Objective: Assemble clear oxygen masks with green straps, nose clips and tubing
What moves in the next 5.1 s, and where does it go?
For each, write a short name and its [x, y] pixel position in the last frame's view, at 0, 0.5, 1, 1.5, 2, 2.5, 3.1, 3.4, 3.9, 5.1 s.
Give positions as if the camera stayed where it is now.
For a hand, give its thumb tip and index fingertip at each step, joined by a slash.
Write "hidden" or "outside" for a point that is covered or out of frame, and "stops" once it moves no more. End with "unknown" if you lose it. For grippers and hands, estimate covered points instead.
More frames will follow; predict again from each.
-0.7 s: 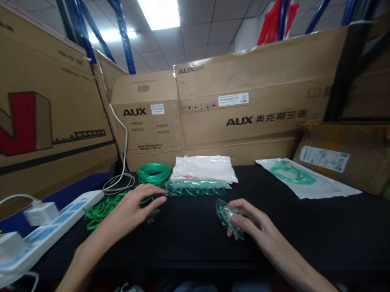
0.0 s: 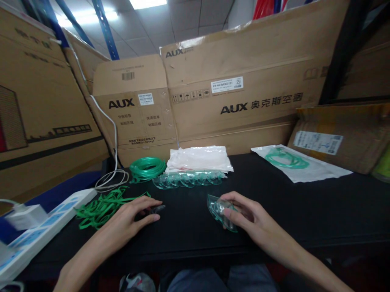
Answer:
clear oxygen mask: [222, 213] [221, 213] [220, 214] [221, 213] [217, 214] [209, 218] [207, 221] [207, 221] [205, 222] [201, 220]
metal nose clip: hidden hidden hidden [173, 219] [180, 215] [194, 215] [193, 215] [192, 215] [192, 217] [193, 206]
left hand: [160, 215]/[164, 205] [163, 214]/[167, 206] [167, 206]/[168, 207] [177, 207]/[180, 207] [177, 214]/[180, 218] [191, 216]/[193, 217] [194, 219]/[196, 211] [194, 220]/[195, 211] [193, 219]/[193, 212] [192, 207]/[190, 221]
right hand: [221, 209]/[219, 208] [220, 210]/[218, 210] [220, 211]/[216, 209] [219, 212]/[214, 204] [218, 216]/[214, 210] [204, 221]/[199, 212] [204, 225]/[197, 214] [204, 226]/[197, 216] [205, 230]/[196, 216] [200, 217]/[198, 206]

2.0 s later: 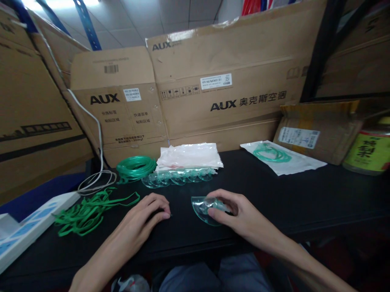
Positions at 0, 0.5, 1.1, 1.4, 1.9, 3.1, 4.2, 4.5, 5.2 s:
clear oxygen mask: [207, 210] [199, 214] [197, 217] [197, 218] [195, 219] [191, 217] [192, 222] [194, 223] [196, 221]
metal nose clip: [170, 214] [184, 212] [183, 212] [182, 213] [182, 215] [182, 204] [181, 209] [182, 211] [186, 214]
left hand: [167, 212]/[170, 217] [181, 214]/[183, 215] [184, 217]/[186, 208] [184, 217]/[185, 208] [183, 217]/[183, 209] [181, 205]/[180, 219] [179, 212]/[181, 222] [180, 213]/[180, 225] [185, 216]/[184, 229]
right hand: [207, 212]/[204, 206] [194, 218]/[189, 210] [193, 221]/[187, 212] [193, 223]/[187, 214] [194, 227]/[186, 213] [189, 214]/[187, 204] [193, 211]/[190, 218] [193, 210]/[192, 222] [190, 208]/[191, 218]

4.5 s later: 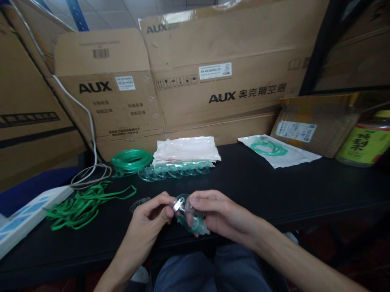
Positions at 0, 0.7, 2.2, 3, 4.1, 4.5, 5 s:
metal nose clip: [179, 204] [182, 206] [190, 206] [187, 205] [181, 211] [181, 210] [183, 204]
left hand: [176, 205]/[177, 217] [182, 208]/[181, 221] [186, 209]/[185, 217] [185, 207]/[184, 218] [182, 203]/[182, 212] [183, 202]/[184, 211] [186, 211]/[186, 219]
right hand: [190, 202]/[189, 213] [187, 200]/[188, 209] [191, 201]/[187, 208] [192, 202]/[189, 209] [181, 228]/[178, 199] [183, 225]/[179, 199] [184, 221]/[180, 199]

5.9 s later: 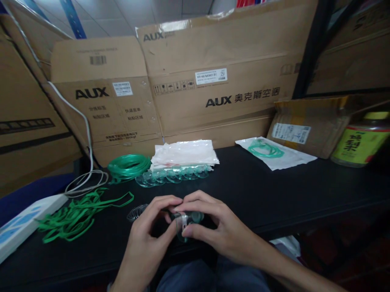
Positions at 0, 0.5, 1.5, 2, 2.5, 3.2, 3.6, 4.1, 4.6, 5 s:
clear oxygen mask: [188, 221] [179, 220] [175, 228] [178, 229] [179, 229] [180, 228] [181, 227] [183, 225] [190, 200] [189, 202]
metal nose clip: [184, 220] [179, 215] [176, 214] [180, 214] [181, 214] [179, 214] [181, 215] hidden hidden hidden
left hand: [179, 215]/[180, 206] [173, 215]/[175, 215] [173, 218]/[173, 214] [174, 219]/[179, 216] [174, 220]/[171, 222] [175, 224]/[174, 224] [175, 221]/[174, 223] [177, 221]/[183, 222] [152, 213]/[156, 204] [134, 213]/[137, 209]
right hand: [181, 237]/[172, 215] [183, 229]/[177, 214] [185, 235]/[180, 232] [187, 233]/[185, 238] [186, 235]/[184, 238] [186, 235]/[183, 236] [187, 226]/[184, 234] [176, 233]/[173, 221] [193, 196]/[192, 191] [192, 198]/[191, 192]

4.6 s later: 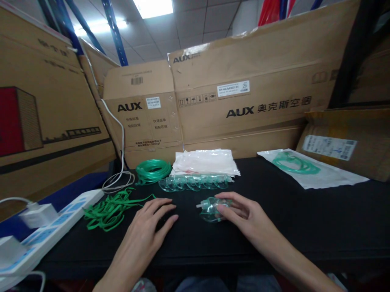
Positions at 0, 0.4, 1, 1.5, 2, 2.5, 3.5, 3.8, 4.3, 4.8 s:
clear oxygen mask: [213, 209] [212, 211] [212, 213] [211, 213] [212, 213] [223, 198] [232, 187] [227, 192] [222, 199] [220, 203]
green elastic strap: [144, 200] [144, 200] [145, 200] [145, 193] [120, 155] [181, 186] [191, 205] [190, 203] [188, 199] [187, 200]
left hand: [174, 217]/[178, 209] [159, 214]/[161, 211] [143, 204]/[145, 195] [141, 195]/[139, 197] [118, 162]/[115, 156] [188, 181]/[181, 182] [208, 274]/[211, 254] [211, 231]/[210, 232] [209, 217]/[212, 212] [211, 219]/[214, 218]
right hand: [216, 206]/[213, 200] [216, 208]/[213, 202] [215, 210]/[212, 204] [216, 211]/[211, 204] [215, 211]/[212, 203] [229, 193]/[226, 189] [243, 186]/[239, 184] [231, 198]/[229, 185] [223, 208]/[221, 192] [220, 213]/[218, 195]

